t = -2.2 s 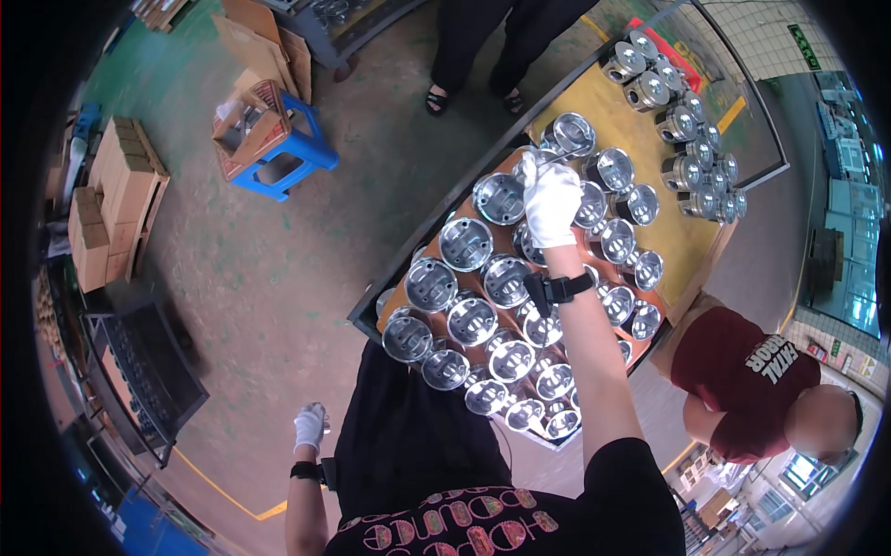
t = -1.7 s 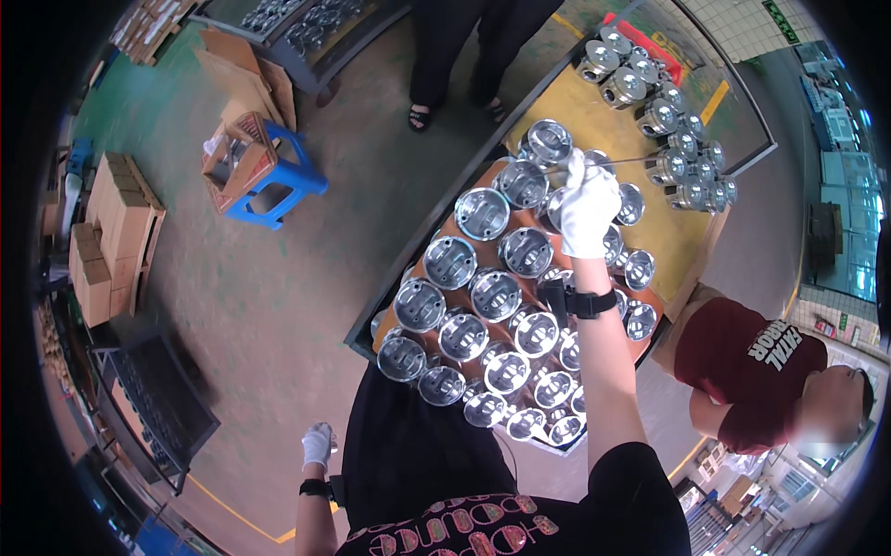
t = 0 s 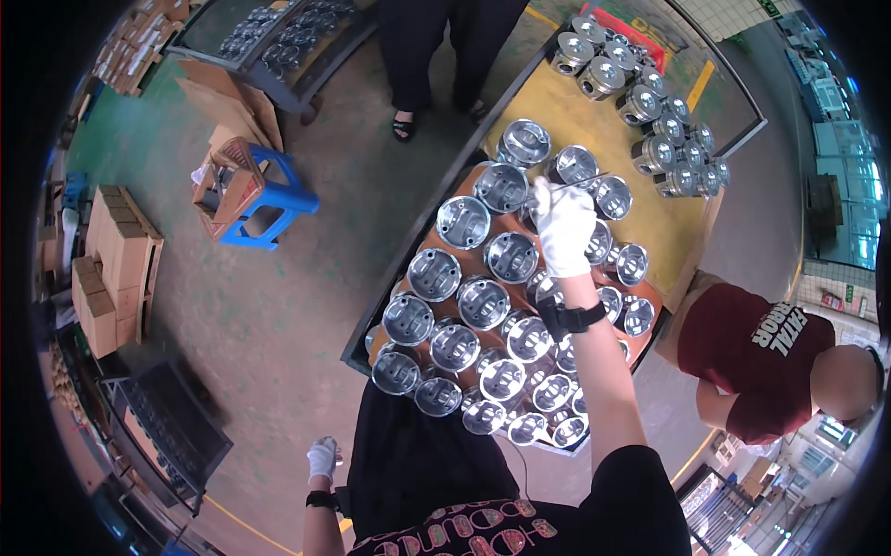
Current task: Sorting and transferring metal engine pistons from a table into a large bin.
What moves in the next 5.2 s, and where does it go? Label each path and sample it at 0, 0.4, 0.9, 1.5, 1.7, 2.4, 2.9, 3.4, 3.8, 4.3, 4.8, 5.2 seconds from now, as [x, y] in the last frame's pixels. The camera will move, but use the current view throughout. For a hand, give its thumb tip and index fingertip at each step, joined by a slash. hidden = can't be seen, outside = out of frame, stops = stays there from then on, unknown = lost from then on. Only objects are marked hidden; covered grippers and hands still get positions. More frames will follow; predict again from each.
thin metal rod: [574, 186] [637, 193] [587, 187] [612, 200] [616, 209] [605, 233] [588, 231] [668, 251] [659, 250] [629, 225] [641, 256] [632, 255]
left hand: [330, 437]/[335, 439] [328, 436]/[333, 438] [326, 433]/[329, 436] [326, 434]/[330, 438] [325, 438]/[328, 441] [334, 438]/[333, 445] [326, 439]/[328, 441] [318, 435]/[319, 435] stops
right hand: [532, 186]/[558, 196] [603, 187]/[601, 192] [560, 182]/[574, 199] [581, 195]/[592, 214] [574, 202]/[597, 218] [577, 226]/[590, 236] [560, 226]/[578, 235] [641, 234]/[640, 248] [633, 234]/[636, 254] [611, 215]/[623, 232] [618, 248]/[625, 258] [611, 249]/[622, 259]

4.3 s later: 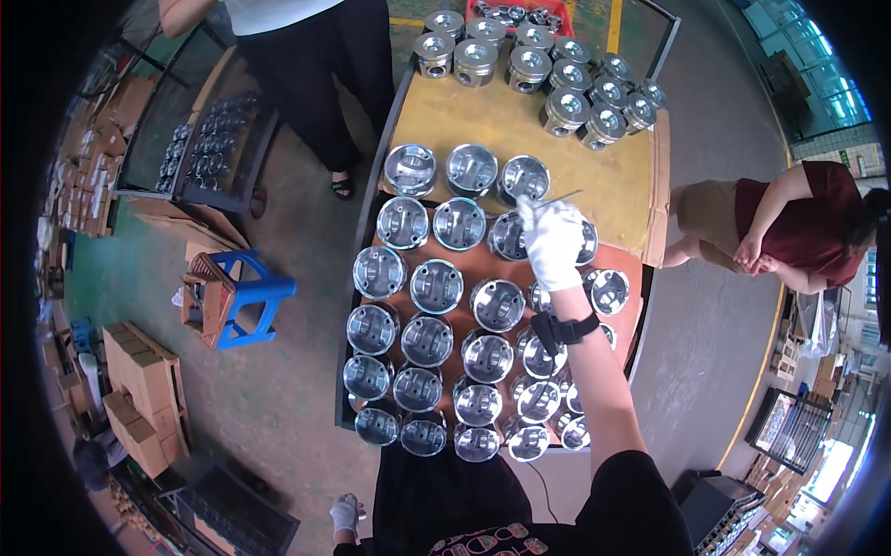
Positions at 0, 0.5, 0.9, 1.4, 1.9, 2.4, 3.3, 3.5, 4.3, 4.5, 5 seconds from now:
thin metal rod: [551, 202] [583, 228] [573, 231] [565, 238] [653, 253] [619, 252] [601, 219] [654, 198] [640, 162] [628, 151] [648, 164]
left hand: [350, 494]/[353, 494] [350, 493]/[353, 493] [350, 492]/[355, 494] [352, 488]/[357, 489] [335, 488]/[339, 489] [332, 485]/[337, 487] [342, 488]/[347, 488] [323, 514]/[320, 513] [327, 533]/[329, 537] stops
right hand: [526, 201]/[550, 211] [553, 231]/[566, 237] [545, 234]/[564, 240] [541, 246]/[565, 237] [623, 247]/[626, 257] [593, 247]/[610, 263] [585, 217]/[597, 234] [636, 194]/[632, 202] [607, 157]/[615, 174] [590, 151]/[604, 166] [597, 162]/[604, 175]

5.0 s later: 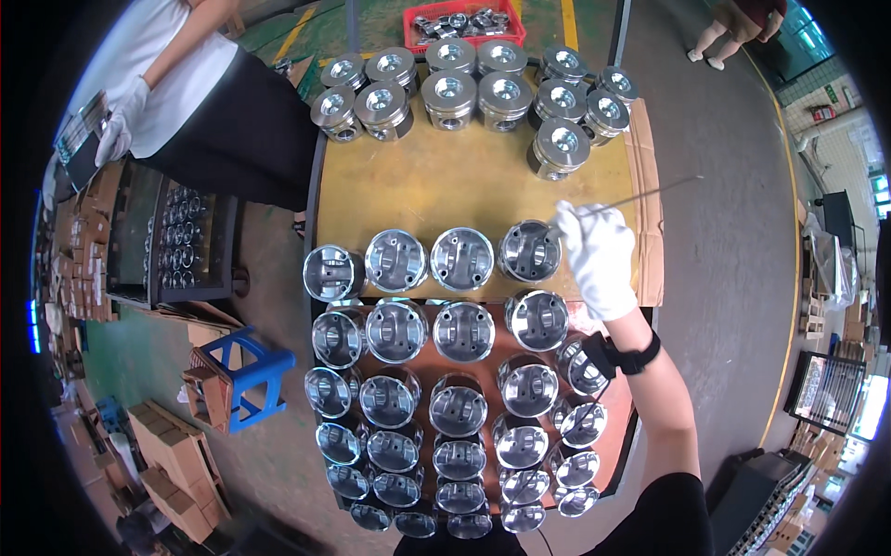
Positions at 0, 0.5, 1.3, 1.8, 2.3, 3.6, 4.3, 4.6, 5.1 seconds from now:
thin metal rod: [624, 202] [611, 246] [539, 245] [548, 176] [537, 186] [447, 216] [360, 236] [351, 192] [357, 205]
right hand: [551, 217]/[566, 229] [556, 255]/[571, 262] [489, 258]/[506, 263] [475, 217]/[488, 225] [457, 215]/[476, 220] [381, 260]/[417, 249] [342, 267]/[370, 265] [333, 221]/[348, 227] [317, 252]/[348, 243]

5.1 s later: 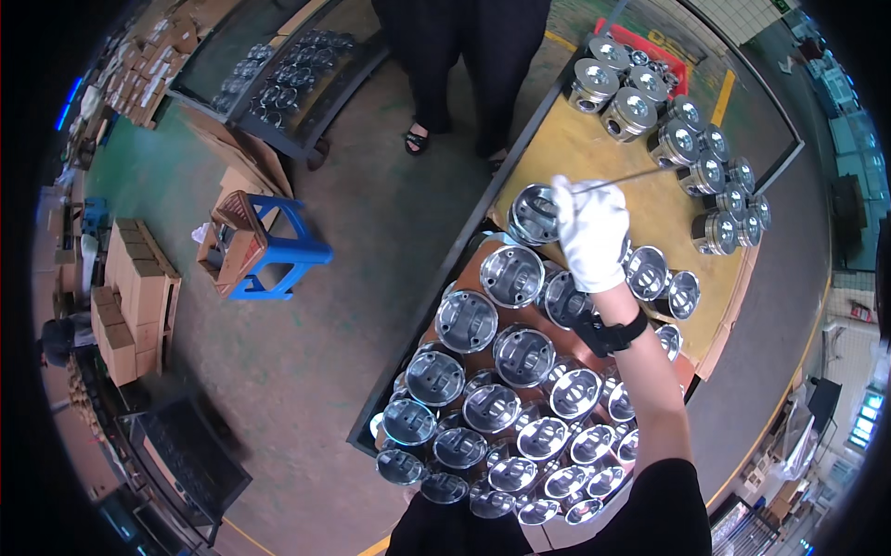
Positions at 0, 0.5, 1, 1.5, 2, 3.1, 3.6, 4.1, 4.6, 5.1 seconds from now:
thin metal rod: [620, 181] [573, 172] hidden hidden hidden hidden hidden hidden hidden hidden
pair of metal pistons: [422, 477] [422, 477] [422, 477] [422, 477] [427, 476] [248, 427] [145, 324] [155, 184] [203, 40] [267, 31]
pair of metal pistons: [515, 506] [515, 506] [515, 506] [515, 506] [526, 479] [519, 496] [340, 360] [293, 115] outside outside
left hand: outside outside [359, 542]/[354, 539] [347, 476]/[344, 466] [439, 477]/[440, 456] [266, 428]/[267, 420] [155, 321]/[158, 322] [165, 189]/[169, 195] [211, 46]/[212, 51] [273, 34]/[272, 37]
right hand: [554, 188]/[576, 199] [530, 194]/[553, 207] [653, 367]/[666, 351] [499, 520]/[519, 510] [509, 506]/[536, 497] [495, 474]/[507, 470] [322, 356]/[342, 353] [291, 84]/[300, 85] outside outside

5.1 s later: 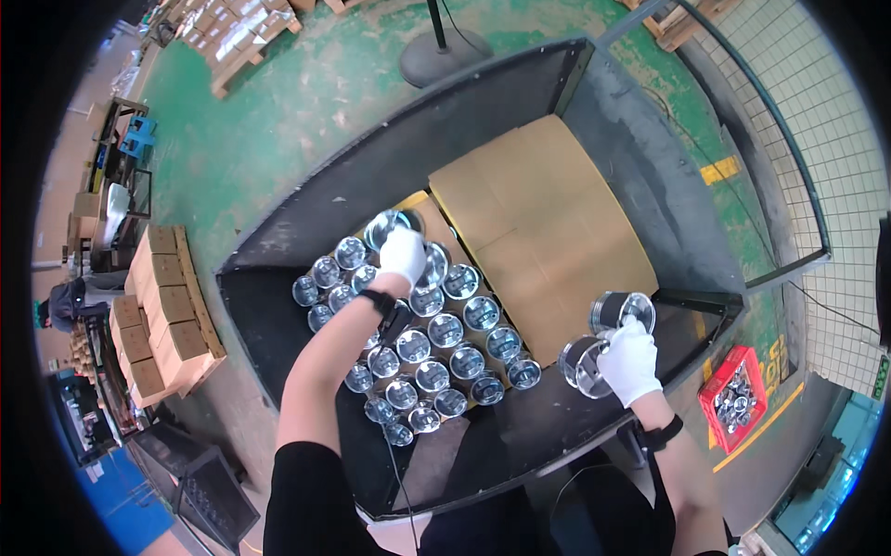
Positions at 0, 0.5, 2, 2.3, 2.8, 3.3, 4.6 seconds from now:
pair of metal pistons: [408, 247] [426, 226] hidden hidden hidden hidden [422, 222]
pair of metal pistons: [607, 341] [580, 325] hidden hidden hidden hidden [549, 335]
pair of metal pistons: outside outside outside outside outside outside [473, 521]
left hand: [415, 247]/[413, 247] [422, 225]/[419, 217] outside outside outside outside [489, 521]/[465, 516]
right hand: [606, 343]/[619, 335] [574, 324]/[573, 317] outside outside outside outside [656, 549]/[666, 536]

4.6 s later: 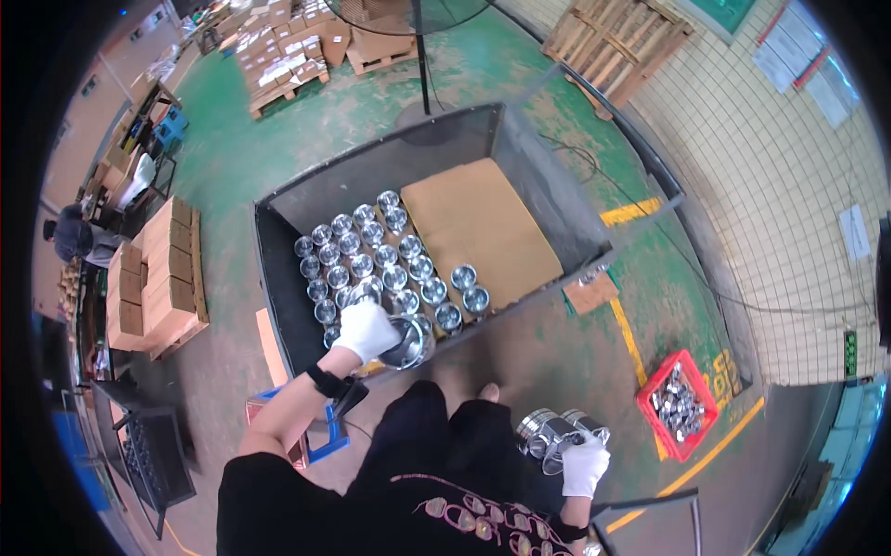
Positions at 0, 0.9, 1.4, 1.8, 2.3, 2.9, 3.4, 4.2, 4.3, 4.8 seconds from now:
pair of metal pistons: [562, 436] [488, 186] [428, 197] [418, 187] [430, 168] hidden hidden hidden hidden hidden
pair of metal pistons: [386, 322] [445, 257] [444, 242] [444, 242] [444, 242] hidden hidden hidden hidden hidden
left hand: [396, 324]/[381, 326] [435, 254]/[432, 251] [426, 270]/[423, 261] [408, 296]/[403, 294] [470, 303]/[469, 297] [513, 466]/[519, 462] outside/[468, 550] outside outside outside
right hand: [569, 443]/[577, 430] [500, 209]/[494, 209] [431, 201]/[432, 199] [413, 208]/[414, 203] [515, 272]/[510, 266] [480, 534]/[488, 529] outside outside outside outside

